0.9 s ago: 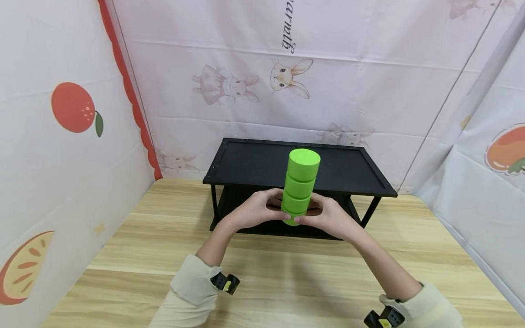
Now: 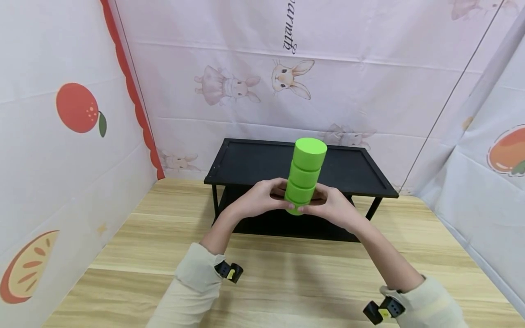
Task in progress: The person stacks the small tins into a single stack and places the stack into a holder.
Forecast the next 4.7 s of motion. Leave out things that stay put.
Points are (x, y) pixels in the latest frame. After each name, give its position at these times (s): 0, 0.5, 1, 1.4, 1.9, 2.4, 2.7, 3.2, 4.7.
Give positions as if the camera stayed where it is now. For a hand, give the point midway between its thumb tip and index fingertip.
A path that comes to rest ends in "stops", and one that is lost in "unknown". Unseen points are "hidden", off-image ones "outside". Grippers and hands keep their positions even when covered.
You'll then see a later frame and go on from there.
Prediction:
stack of green round tins: (304, 176) (305, 171) (305, 165) (305, 161) (303, 157) (302, 153) (303, 151) (303, 147) (307, 141)
left hand: (291, 195) (292, 190) (292, 184) (291, 180) (291, 176) (290, 171) (291, 169) (292, 164) (296, 157)
right hand: (295, 201) (296, 195) (296, 190) (296, 185) (294, 180) (294, 176) unknown

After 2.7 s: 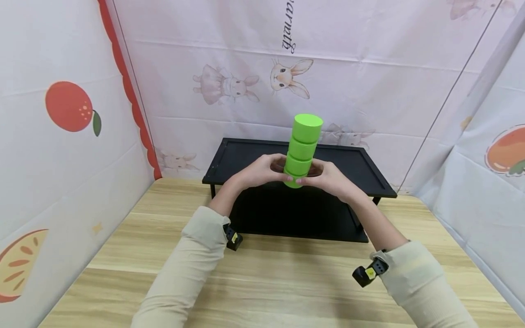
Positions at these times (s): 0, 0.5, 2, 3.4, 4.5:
stack of green round tins: (302, 151) (302, 147) (306, 141) (304, 140) hidden
left hand: (289, 169) (290, 164) (295, 157) unknown

